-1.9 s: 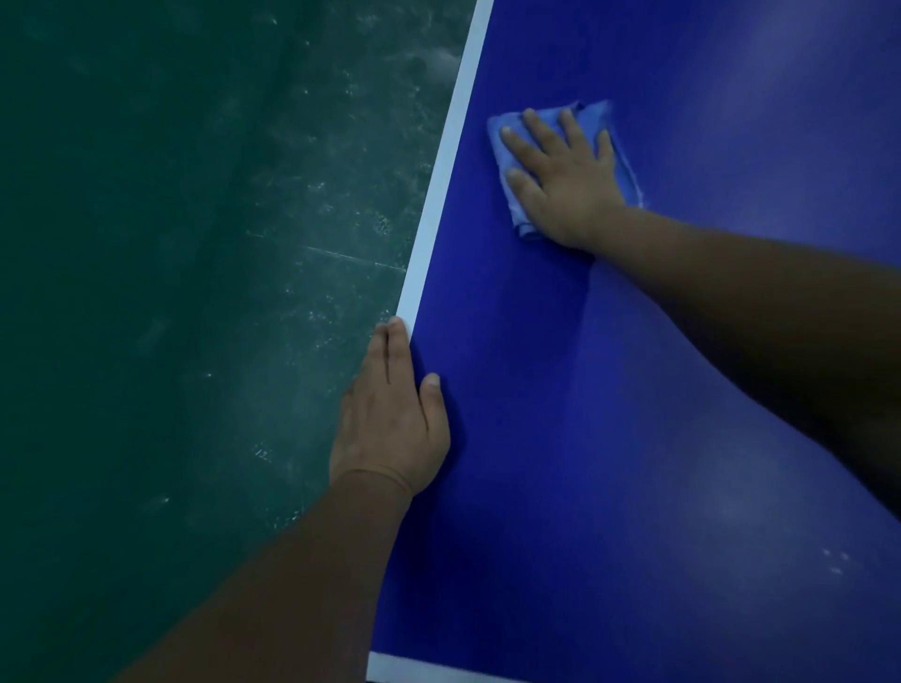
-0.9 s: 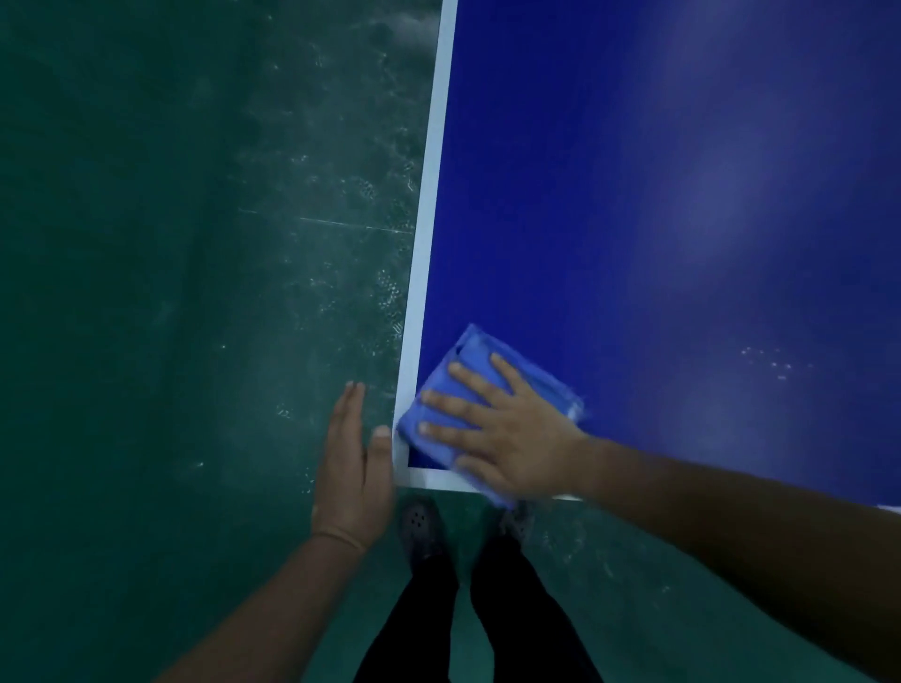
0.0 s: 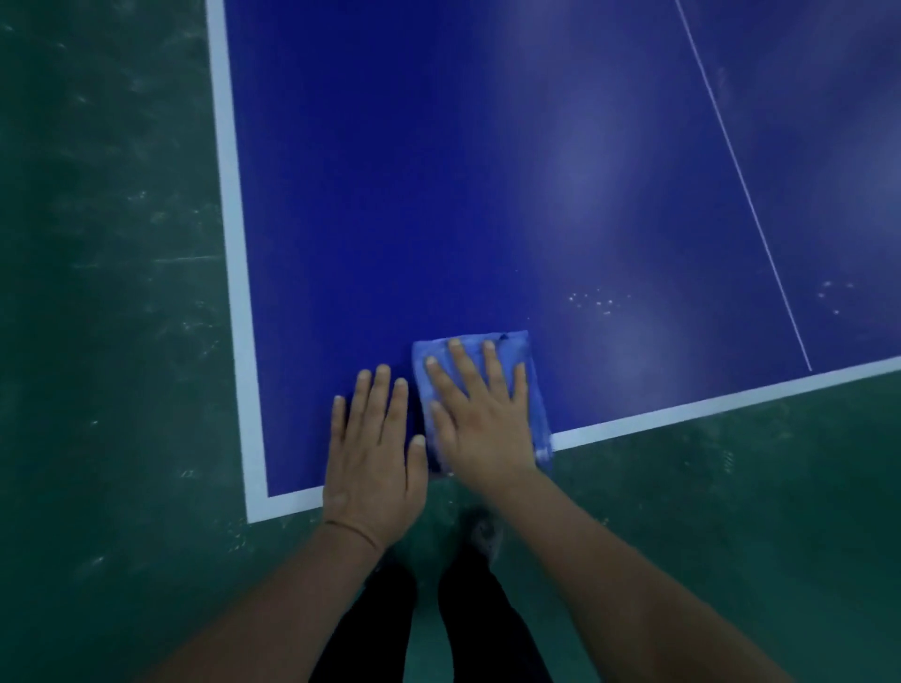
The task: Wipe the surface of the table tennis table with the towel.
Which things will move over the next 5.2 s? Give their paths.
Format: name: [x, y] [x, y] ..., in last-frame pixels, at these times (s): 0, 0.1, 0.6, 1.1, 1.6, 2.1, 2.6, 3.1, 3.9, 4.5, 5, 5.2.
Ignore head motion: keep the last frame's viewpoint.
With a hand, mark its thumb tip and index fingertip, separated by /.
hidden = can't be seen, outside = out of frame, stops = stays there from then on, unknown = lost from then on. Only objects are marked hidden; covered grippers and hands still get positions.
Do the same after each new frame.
folded blue towel: [480, 401] [564, 395] [435, 284] [587, 344] [625, 382] [657, 383] [680, 364] [724, 356] [647, 336] [668, 381] [685, 359] [769, 341]
left hand: [412, 434]/[391, 383] [418, 436]/[393, 384] [416, 431]/[382, 387] [421, 432]/[383, 387] [421, 434]/[382, 387] [421, 433]/[382, 384] [494, 421]/[456, 369] [560, 392]/[517, 353] stops
right hand: [438, 397]/[438, 356] [529, 378]/[537, 338] [392, 275]/[397, 237] [564, 310]/[590, 282] [598, 352]/[619, 326] [630, 349]/[656, 323] [652, 332]/[677, 306] [693, 335]/[703, 305] [611, 340]/[598, 304] [631, 388]/[618, 349] [648, 356]/[639, 321] [738, 322]/[745, 294]

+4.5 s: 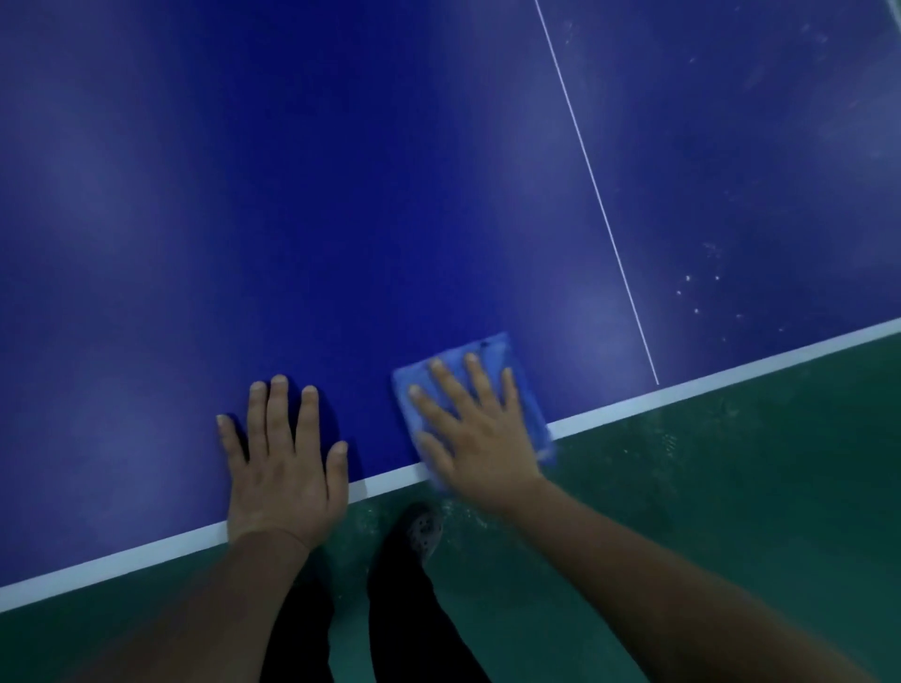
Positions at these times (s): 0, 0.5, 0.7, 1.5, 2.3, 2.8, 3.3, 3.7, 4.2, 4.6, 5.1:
folded blue towel: [472, 414] [496, 386] [605, 355] [512, 362] [677, 356] [663, 342] [663, 311] [624, 261] [587, 113] outside outside
left hand: [333, 439]/[297, 394] [334, 436]/[297, 389] [335, 438]/[298, 391] [340, 439]/[296, 394] [521, 406]/[480, 370] [522, 405]/[480, 369] [534, 399]/[486, 363] [523, 331]/[492, 315] [520, 124]/[482, 98] [510, 116]/[477, 92] [504, 124]/[473, 99]
right hand: [425, 426]/[418, 379] [448, 386]/[449, 342] [567, 336]/[585, 298] [468, 359]/[463, 317] [638, 360]/[627, 320] [627, 354]/[609, 316] [628, 305]/[622, 265] [586, 268]/[572, 236] [553, 109]/[543, 83] outside outside

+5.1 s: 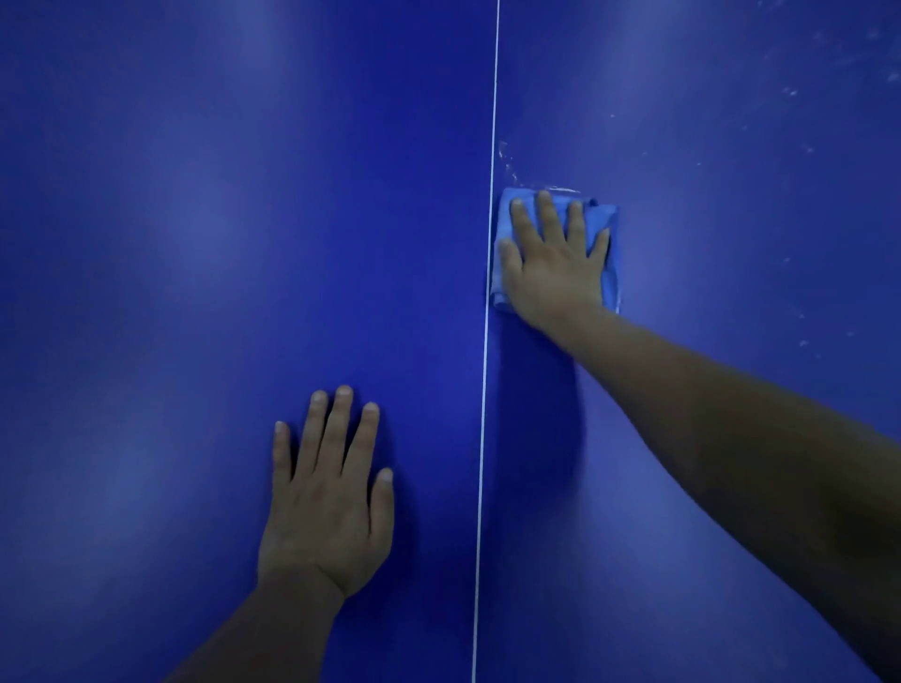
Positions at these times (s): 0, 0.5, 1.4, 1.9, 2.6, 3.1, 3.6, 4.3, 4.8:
folded blue towel: [556, 253] [481, 188] [663, 361] [650, 298] [652, 483] [625, 473] [726, 507] outside outside
left hand: [379, 470]/[363, 410] [380, 477]/[363, 414] [380, 471]/[362, 410] [379, 470]/[357, 409] [380, 469]/[360, 408] [384, 465]/[358, 404] outside/[388, 603] outside outside
right hand: [510, 246]/[523, 206] [441, 180]/[451, 145] [615, 352]/[616, 309] [604, 298]/[598, 257] [606, 511]/[572, 462] [574, 483]/[558, 422] [666, 497]/[670, 432] outside outside

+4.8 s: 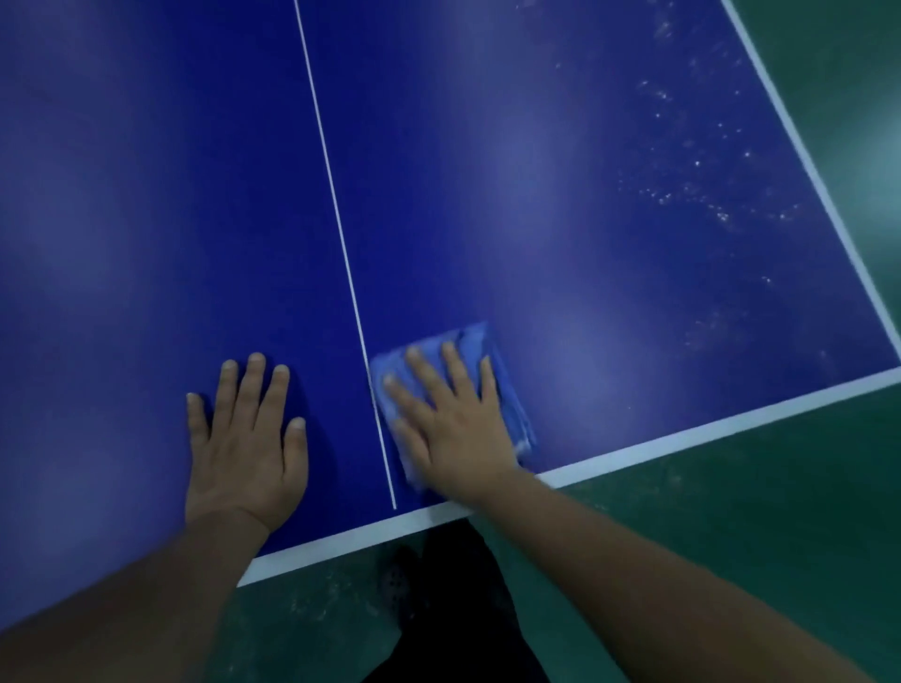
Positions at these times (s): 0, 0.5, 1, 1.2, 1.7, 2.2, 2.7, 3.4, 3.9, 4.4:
folded blue towel: [452, 406] [512, 382] [605, 368] [456, 468] [438, 479] [497, 418] [555, 411] [674, 314] [767, 365] [754, 356]
left hand: [291, 417]/[271, 368] [290, 415]/[268, 366] [287, 417]/[267, 368] [286, 418]/[268, 368] [287, 417]/[269, 367] [288, 416]/[269, 366] [292, 421]/[262, 368] [428, 469]/[384, 429] [421, 471]/[379, 429] [453, 481]/[401, 442]
right hand: [400, 415]/[392, 373] [477, 357]/[493, 317] [569, 338]/[588, 304] [429, 513]/[392, 481] [422, 532]/[377, 510] [451, 420]/[448, 372] [510, 403]/[514, 357] [644, 296]/[659, 264] [735, 349]/[743, 316] [718, 348]/[711, 309]

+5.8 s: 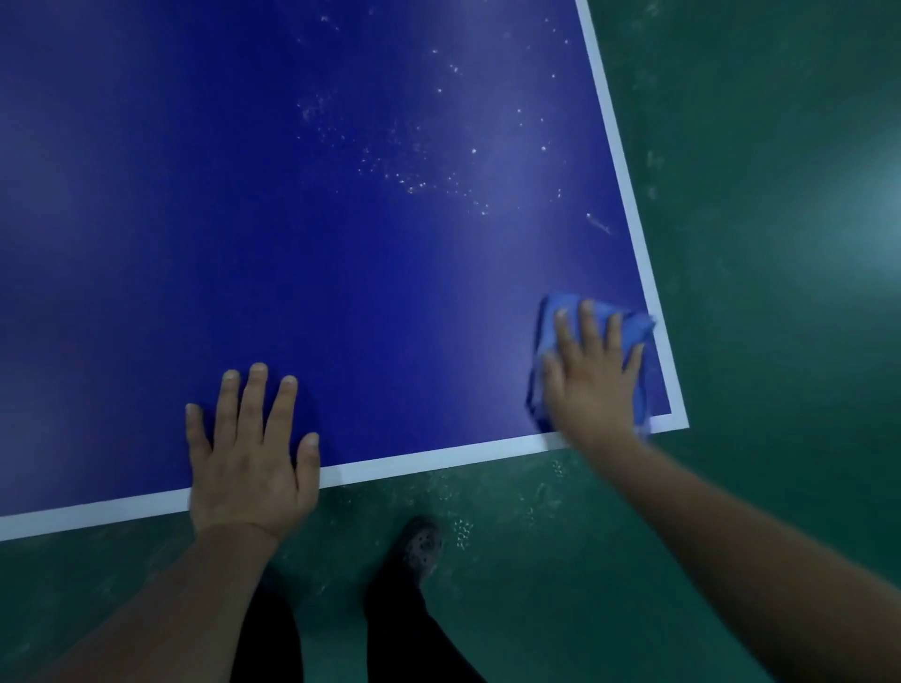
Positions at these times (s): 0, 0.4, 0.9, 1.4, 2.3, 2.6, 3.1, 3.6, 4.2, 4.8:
folded blue towel: [593, 366] [592, 317] [581, 333] [603, 348] [629, 343] [639, 360] [622, 352] [494, 407] [372, 366] [255, 254]
left hand: [304, 429]/[274, 380] [303, 429]/[272, 382] [302, 429]/[273, 380] [302, 428]/[273, 379] [301, 430]/[268, 381] [302, 429]/[270, 381] [302, 428]/[271, 380] [301, 429]/[271, 382] [289, 426]/[253, 388] [344, 400]/[289, 407]
right hand: [552, 349]/[563, 313] [554, 292]/[572, 257] [541, 324]/[549, 283] [558, 337]/[568, 295] [587, 337]/[595, 299] [602, 350]/[615, 313] [581, 330]/[611, 301] [447, 406]/[455, 356] [322, 399]/[300, 357] [229, 298]/[184, 274]

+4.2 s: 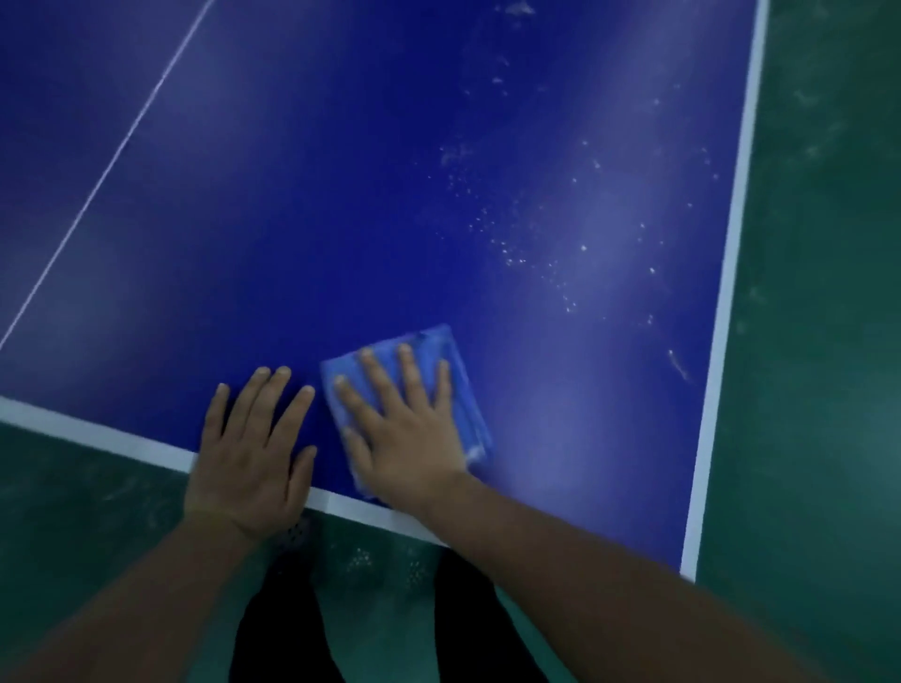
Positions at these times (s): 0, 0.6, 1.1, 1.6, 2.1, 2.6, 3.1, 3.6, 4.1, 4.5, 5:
folded blue towel: [405, 411] [349, 266] [404, 293] [406, 277] [416, 286] [496, 248] [496, 207] [553, 237] [660, 303] [679, 443] [672, 502]
left hand: [309, 436]/[294, 384] [366, 434]/[316, 415] [367, 435]/[315, 419] [368, 438]/[318, 421] [370, 435]/[321, 419] [365, 431]/[306, 423] [498, 495]/[440, 507] stops
right hand: [348, 424]/[346, 374] [310, 297]/[283, 259] [391, 341]/[351, 318] [392, 324]/[353, 304] [392, 328]/[357, 301] [472, 289]/[435, 263] [470, 243]/[435, 209] [530, 271]/[494, 240] [631, 335]/[596, 300] [675, 488]/[630, 476] [677, 555]/[628, 543]

